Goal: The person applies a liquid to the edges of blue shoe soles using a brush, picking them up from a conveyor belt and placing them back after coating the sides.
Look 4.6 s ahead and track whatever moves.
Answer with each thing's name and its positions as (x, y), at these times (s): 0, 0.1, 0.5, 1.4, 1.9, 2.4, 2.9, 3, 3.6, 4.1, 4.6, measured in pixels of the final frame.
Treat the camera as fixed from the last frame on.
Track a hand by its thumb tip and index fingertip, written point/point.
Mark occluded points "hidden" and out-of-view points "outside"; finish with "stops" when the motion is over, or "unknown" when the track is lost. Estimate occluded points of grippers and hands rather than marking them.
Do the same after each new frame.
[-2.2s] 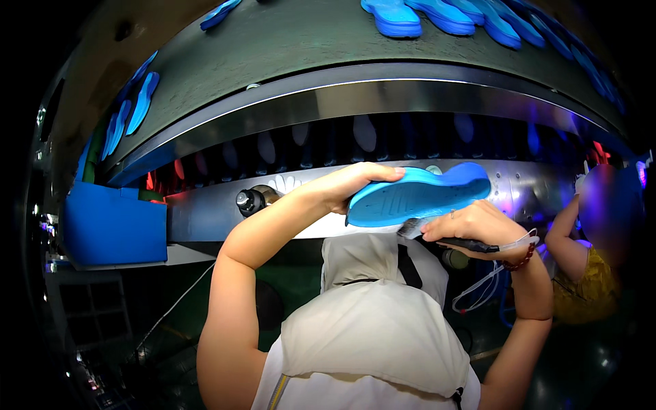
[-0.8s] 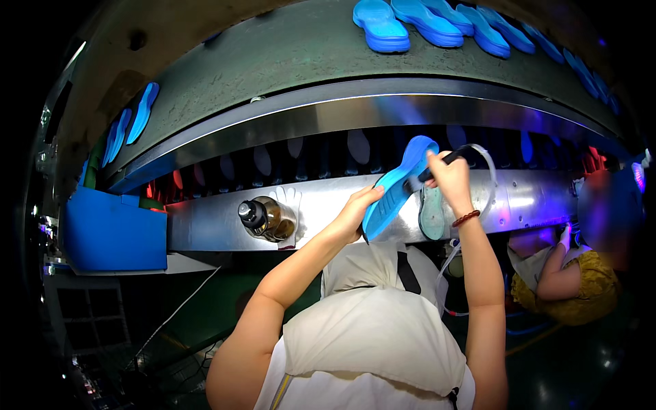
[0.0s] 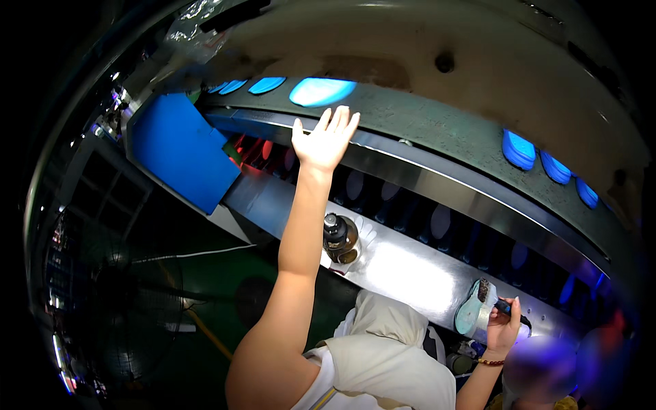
black-handled brush with tube: (504, 306) (503, 308) (492, 311) (494, 320) (496, 321) (490, 325) (485, 325) (485, 321) (486, 314) (485, 315) (490, 315)
blue shoe sole: (519, 150) (519, 150) (519, 150) (519, 150) (519, 150) (519, 150) (503, 138) (497, 153) (476, 169) (480, 170) (467, 252)
left hand: (306, 117)/(343, 104) (330, 121)/(386, 115) (437, 357)/(495, 370) (424, 406)/(434, 399) (452, 383)/(483, 379) (500, 160)/(501, 155) (474, 147)/(470, 129) (466, 153)/(462, 134) (435, 173)/(437, 166) (432, 187)/(444, 178) (434, 238)/(461, 231)
right hand: (518, 301)/(511, 301) (515, 302)/(507, 302) (509, 314)/(502, 313) (508, 324)/(502, 322) (508, 323)/(502, 321) (498, 324)/(492, 317) (489, 322)/(485, 316) (487, 319)/(484, 313) (485, 312)/(484, 306) (485, 313)/(483, 307) (489, 315)/(490, 309)

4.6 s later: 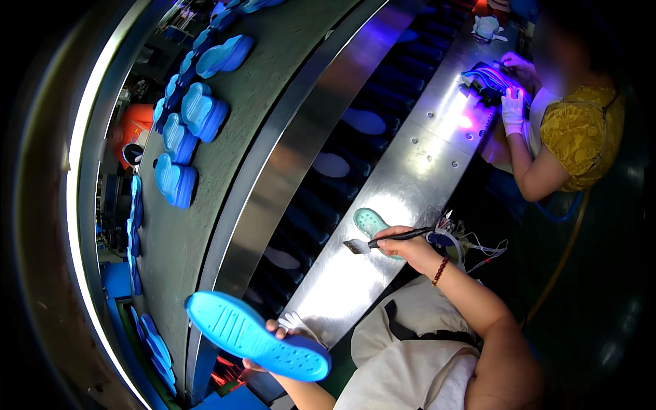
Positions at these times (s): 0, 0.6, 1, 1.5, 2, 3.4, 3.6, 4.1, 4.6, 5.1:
black-handled brush with tube: (384, 240) (329, 263) (312, 273) (317, 304) (330, 336) (351, 330) (325, 319) (351, 349) (355, 345) (348, 359)
blue shoe sole: (258, 336) (331, 300) (340, 296) (319, 308) (292, 320) (242, 322) (236, 308) (308, 302) (315, 322) (279, 331)
left hand: (244, 364)/(250, 318) (286, 311)/(323, 272) (297, 309)/(325, 271) (278, 317)/(308, 281) (259, 332)/(287, 291) (218, 339)/(231, 295) (229, 335)/(247, 288) (279, 324)/(305, 298) (277, 337)/(309, 312) (244, 338)/(266, 312)
right hand: (381, 244)/(377, 237) (330, 262)/(324, 255) (307, 283)/(304, 276) (318, 317)/(310, 307) (327, 342)/(314, 336) (348, 333)/(333, 329) (330, 322)/(319, 314) (353, 358)/(337, 359) (362, 348)/(346, 351) (350, 358)/(329, 360)

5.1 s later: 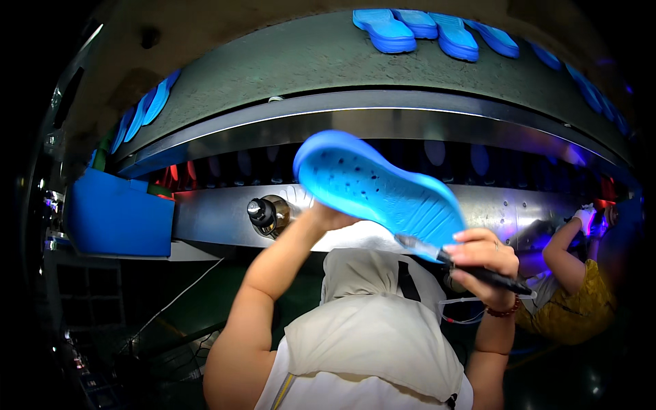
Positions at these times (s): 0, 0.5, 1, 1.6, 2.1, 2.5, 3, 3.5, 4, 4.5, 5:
black-handled brush with tube: (461, 264) (422, 278) (447, 242) (451, 244) (435, 258) (442, 248) (451, 262) (464, 271) (440, 228) (451, 201) (423, 221)
blue shoe sole: (381, 193) (379, 195) (382, 189) (394, 161) (424, 149) (440, 150) (449, 229) (438, 227) (438, 218) (421, 213) (411, 219)
left hand: (340, 162)/(385, 169) (335, 165)/(394, 165) (321, 156)/(388, 143) (335, 122)/(401, 122) (370, 158)/(410, 151) (382, 149)/(420, 151) (429, 195)/(436, 210) (415, 197)/(416, 210) (413, 201)/(418, 213) (399, 196)/(406, 203) (394, 199)/(411, 210)
right hand: (450, 267)/(451, 253) (416, 273)/(416, 268) (433, 260)/(432, 247) (450, 252)/(452, 238) (425, 261)/(427, 246) (431, 260)/(432, 248) (440, 273)/(435, 266) (456, 273)/(450, 265) (429, 229)/(429, 230) (453, 180)/(449, 196) (412, 216)/(420, 207)

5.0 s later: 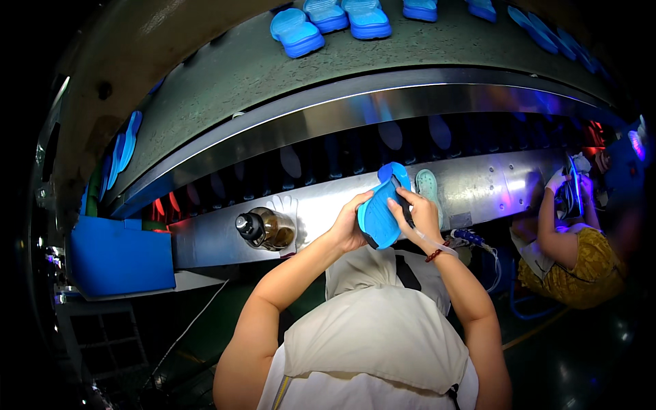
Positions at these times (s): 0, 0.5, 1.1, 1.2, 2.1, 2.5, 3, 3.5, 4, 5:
black-handled brush with tube: (404, 205) (427, 213) (445, 185) (439, 188) (453, 197) (446, 188) (417, 157) (420, 208) (415, 214) (432, 215)
blue shoe sole: (383, 207) (360, 197) (173, 157) (146, 147) (136, 135) stops
blue shoe sole: (296, 33) (296, 33) (296, 33) (296, 33) (263, 116) (275, 195) (391, 195) (372, 194) (373, 187) (333, 144)
left hand: (369, 189)/(390, 196) (334, 193)/(362, 195) (154, 176)/(172, 144) (153, 171)/(160, 143) (232, 144)/(231, 135) (249, 215)/(304, 193) (345, 177)/(399, 171) (330, 176)/(386, 174) (322, 168)/(382, 161) (277, 145)/(349, 120)
right hand: (391, 202)/(399, 191) (449, 199)/(431, 206) (463, 190)/(450, 179) (450, 194)/(442, 180) (459, 198)/(456, 190) (452, 188)/(446, 179) (413, 161)/(410, 150) (412, 214)/(409, 202) (407, 225)/(400, 210) (426, 225)/(420, 212)

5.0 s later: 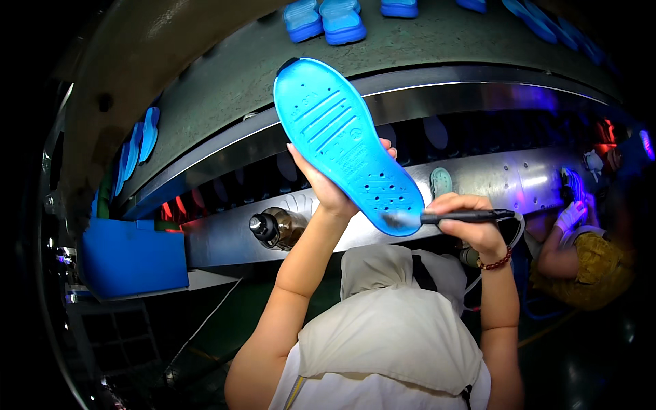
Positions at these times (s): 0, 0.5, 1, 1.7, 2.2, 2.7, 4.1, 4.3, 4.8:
black-handled brush with tube: (446, 217) (432, 221) (449, 245) (446, 233) (422, 273) (425, 245) (422, 237) (416, 258) (437, 241)
blue shoe sole: (346, 147) (413, 146) (409, 205) (368, 189) (367, 194) (354, 177) (386, 129) (389, 130) (418, 206)
left hand: (290, 148)/(362, 121) (362, 165)/(396, 161) (386, 186)/(404, 195) (319, 164)/(368, 157) (324, 170)/(379, 157) (299, 160)/(359, 135) (340, 149)/(372, 139) (344, 143)/(378, 137) (397, 186)/(412, 192)
right hand: (440, 227)/(433, 214) (424, 243)/(414, 229) (442, 251)/(432, 242) (438, 242)/(433, 227) (415, 268)/(411, 258) (418, 254)/(412, 239) (415, 239)/(410, 226) (405, 262)/(398, 252) (434, 250)/(423, 245)

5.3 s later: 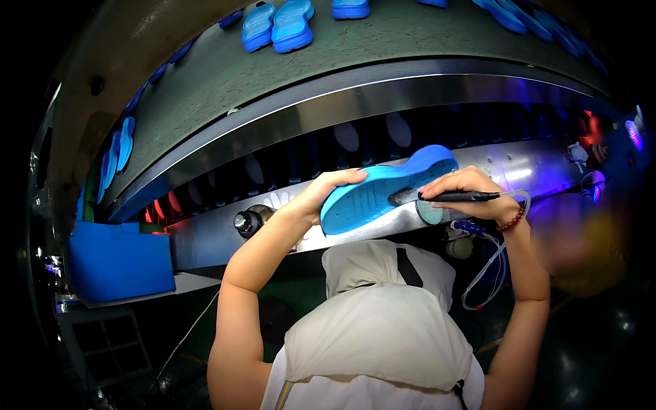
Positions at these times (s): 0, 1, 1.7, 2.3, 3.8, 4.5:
black-handled brush with tube: (443, 196) (407, 191) (420, 186) (452, 207) (408, 154) (418, 231)
blue shoe sole: (387, 191) (374, 184) (132, 141) stops
blue shoe sole: (258, 28) (258, 28) (258, 28) hidden (373, 191) (364, 193)
left hand: (367, 170)/(378, 180) (350, 179)/(375, 179) (144, 158)/(160, 130) (305, 35)/(290, 36) (323, 176)/(390, 167) (321, 179)/(379, 170)
right hand: (438, 211)/(427, 200) (399, 186)/(398, 178) (437, 182)/(422, 175) (467, 208)/(458, 202) (414, 154)/(408, 146) (410, 231)/(404, 220)

